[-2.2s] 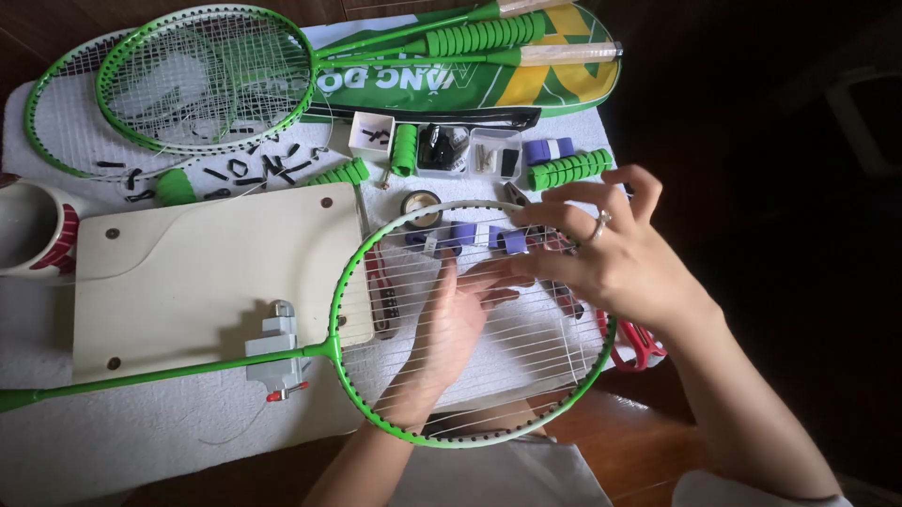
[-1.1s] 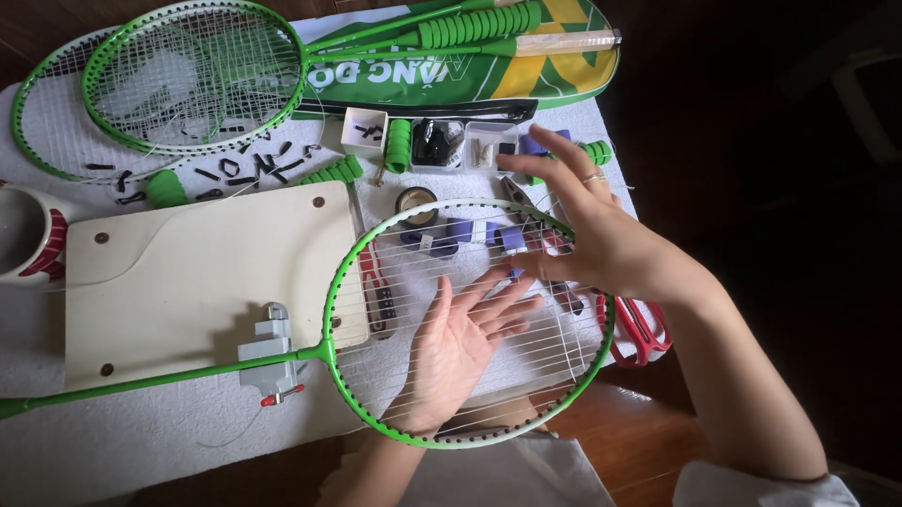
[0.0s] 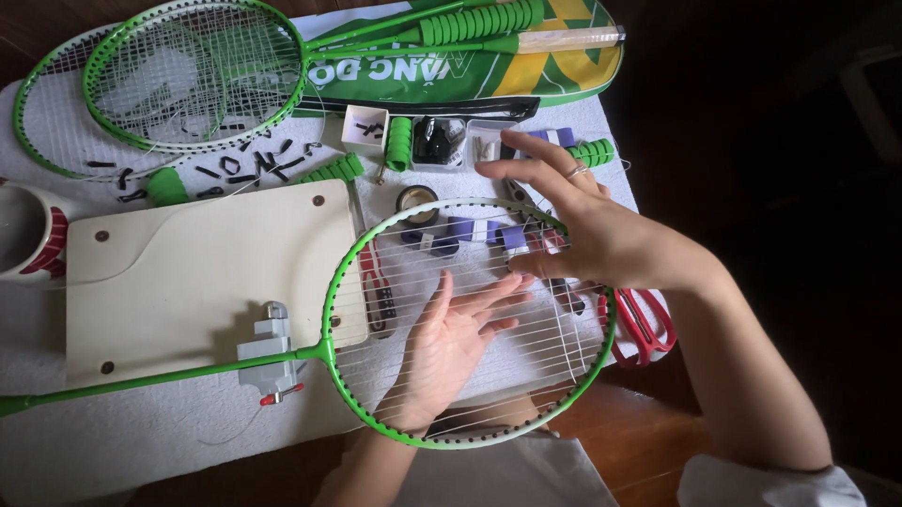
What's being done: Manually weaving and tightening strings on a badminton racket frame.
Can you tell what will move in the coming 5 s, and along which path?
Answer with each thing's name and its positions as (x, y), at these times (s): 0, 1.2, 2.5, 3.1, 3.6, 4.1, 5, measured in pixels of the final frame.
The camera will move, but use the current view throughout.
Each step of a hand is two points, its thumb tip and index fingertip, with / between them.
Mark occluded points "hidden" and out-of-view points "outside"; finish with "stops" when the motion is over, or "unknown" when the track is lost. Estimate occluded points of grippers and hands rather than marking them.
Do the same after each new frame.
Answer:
white racket string: (519, 268) (537, 275) (533, 274) (526, 277) (520, 270) (524, 278) (531, 287)
left hand: (441, 276)/(517, 280) (529, 297)/(539, 292) (466, 278)/(521, 279) (465, 290)/(513, 290) (464, 290)/(518, 285) (455, 289)/(523, 298) (450, 283)/(522, 291)
right hand: (519, 274)/(483, 175) (657, 289)/(651, 243) (552, 301)/(555, 280) (530, 292)/(546, 250) (531, 282)/(519, 222) (541, 294)/(530, 236) (535, 311)/(548, 296)

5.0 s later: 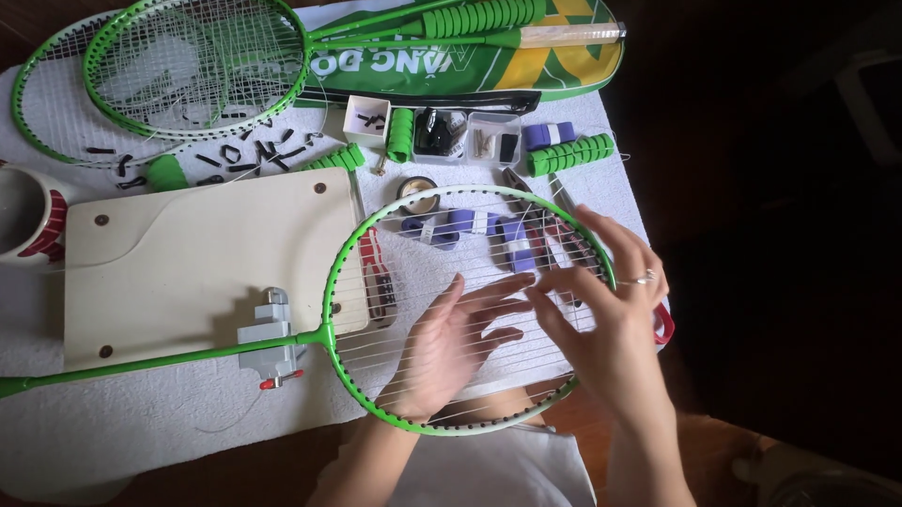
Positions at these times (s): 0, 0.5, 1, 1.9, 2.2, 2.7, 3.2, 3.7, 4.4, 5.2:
white racket string: (530, 279) (536, 281) (519, 279) (510, 299) (512, 299) (508, 280) (507, 278) (509, 284) (516, 286) (546, 301)
left hand: (450, 274)/(521, 283) (464, 284)/(533, 293) (458, 287)/(526, 295) (449, 293)/(493, 297) (448, 294)/(503, 303) (448, 297)/(505, 294) (447, 296)/(511, 286) (444, 299)/(512, 291) (453, 304)/(524, 303) (465, 299)/(535, 311)
right hand: (534, 302)/(547, 288) (545, 288)/(558, 248) (532, 294)/(521, 236) (524, 332)/(530, 296) (521, 331)/(530, 296) (576, 318)/(607, 271) (601, 278)/(632, 229) (513, 311)/(529, 215) (554, 295)/(570, 224) (546, 337)/(560, 317)

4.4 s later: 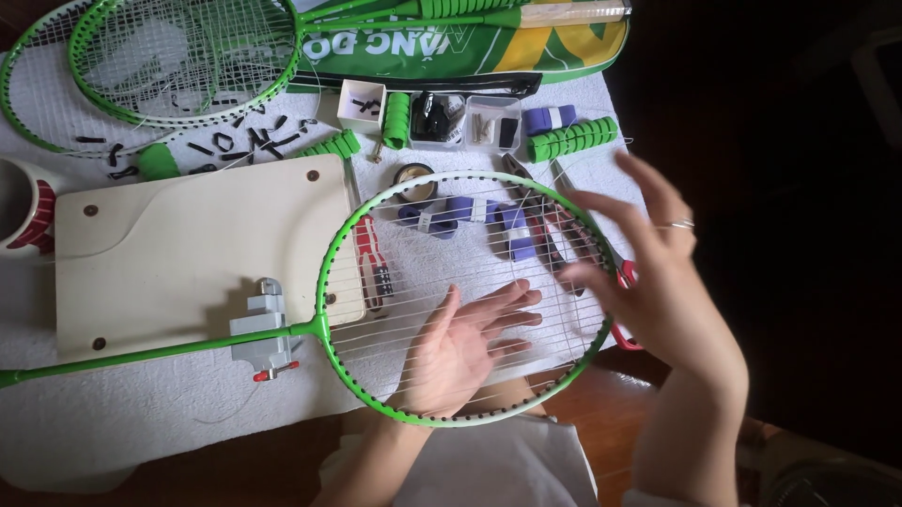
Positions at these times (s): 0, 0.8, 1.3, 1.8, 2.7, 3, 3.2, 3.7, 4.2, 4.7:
white racket string: (516, 270) (547, 285) (554, 301) (553, 315) (519, 290) (519, 295) (523, 299) (525, 305) (527, 310) (517, 307)
left hand: (451, 289)/(525, 288) (464, 284)/(535, 296) (465, 287)/(541, 301) (466, 297)/(545, 303) (457, 305)/(533, 301) (456, 302)/(528, 311) (454, 303)/(529, 311) (451, 308)/(521, 304) (456, 314)/(528, 318) (454, 317)/(525, 322)
right hand: (555, 279)/(572, 205) (546, 322)/(561, 302) (548, 324)/(572, 329) (552, 345)/(574, 350) (534, 311)/(516, 264) (533, 313)/(516, 258) (543, 314)/(530, 257) (544, 334)/(565, 314) (553, 328)/(568, 304) (537, 327)/(529, 286)

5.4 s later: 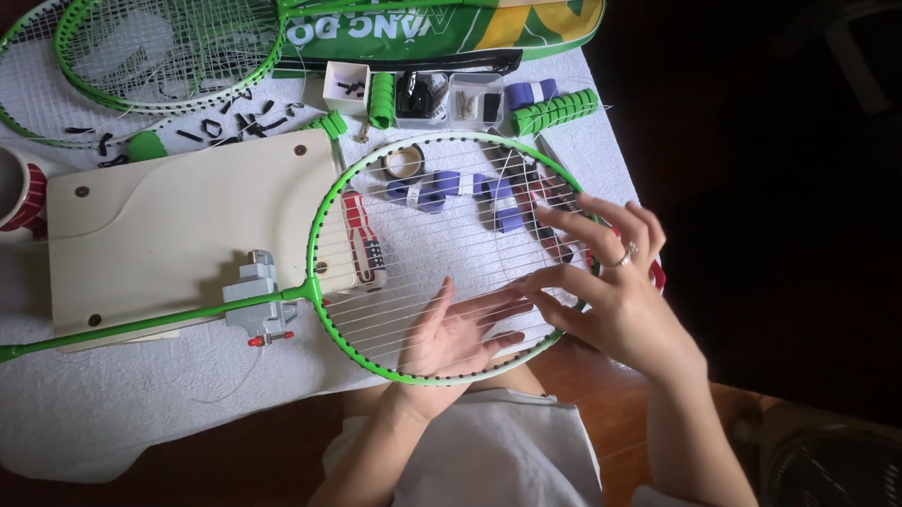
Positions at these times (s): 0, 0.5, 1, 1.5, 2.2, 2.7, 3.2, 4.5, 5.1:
white racket string: (513, 279) (518, 277) (511, 278) (521, 297) (528, 315) (522, 301) (527, 310) (547, 316) (544, 321)
left hand: (443, 279)/(518, 287) (447, 281)/(520, 283) (436, 296)/(507, 290) (436, 299)/(498, 280) (444, 305)/(518, 303) (448, 305)/(517, 301) (473, 323)/(517, 292) (536, 333)/(525, 274) (537, 335)/(544, 298)
right hand: (541, 306)/(544, 286) (547, 298)/(569, 272) (532, 301)/(525, 268) (543, 316)/(551, 289) (554, 354)/(571, 338) (543, 316)/(537, 274) (586, 298)/(607, 270) (561, 327)/(545, 326) (565, 323)/(550, 313)

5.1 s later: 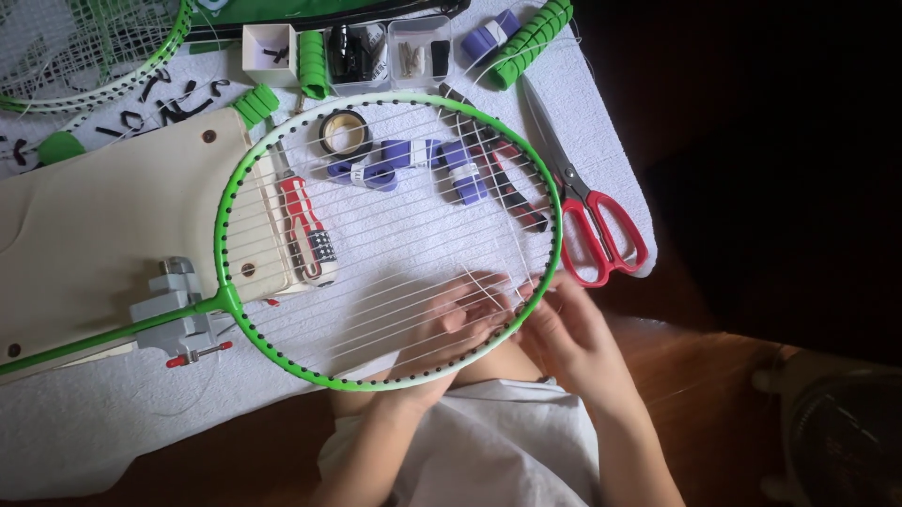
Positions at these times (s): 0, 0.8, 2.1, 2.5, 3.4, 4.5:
white racket string: (507, 304) (506, 309) (513, 309) (529, 302) (528, 295) (482, 301)
left hand: (495, 321)/(505, 278) (488, 318)/(509, 299) (467, 335)/(485, 306) (433, 314)/(502, 287) (464, 321)/(498, 300) (496, 310)/(499, 292)
right hand: (532, 304)/(518, 294) (546, 301)/(507, 300) (531, 329)/(530, 326) (544, 317)/(538, 311) (545, 310)/(541, 297) (535, 295)/(524, 282)

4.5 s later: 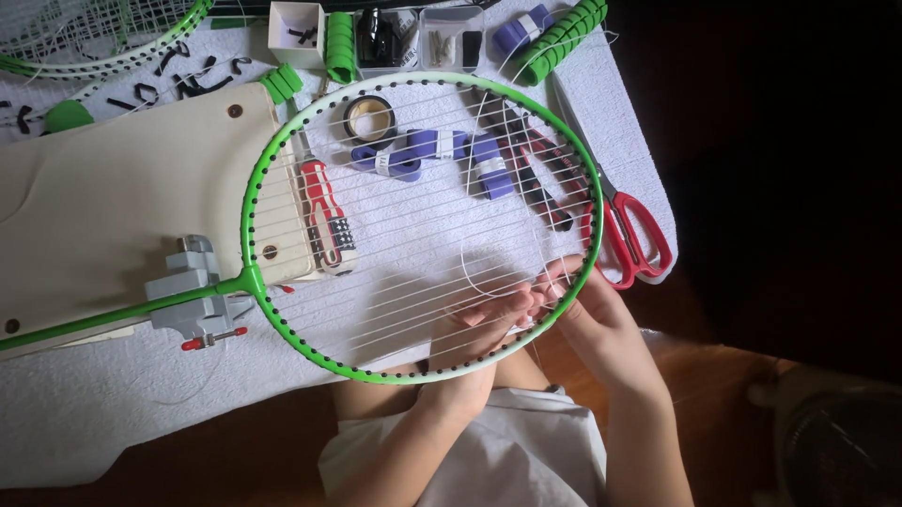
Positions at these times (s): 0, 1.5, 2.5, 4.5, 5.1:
white racket string: (505, 296) (503, 294) (522, 296) (549, 284) (662, 277)
left hand: (522, 303)/(524, 286) (516, 298)/(522, 285) (521, 316)/(518, 261) (508, 297)/(524, 273) (519, 297)/(532, 278)
right hand: (556, 292)/(544, 278) (552, 295)/(533, 284) (562, 318)/(555, 313) (560, 318)/(552, 323) (707, 368)/(711, 355)

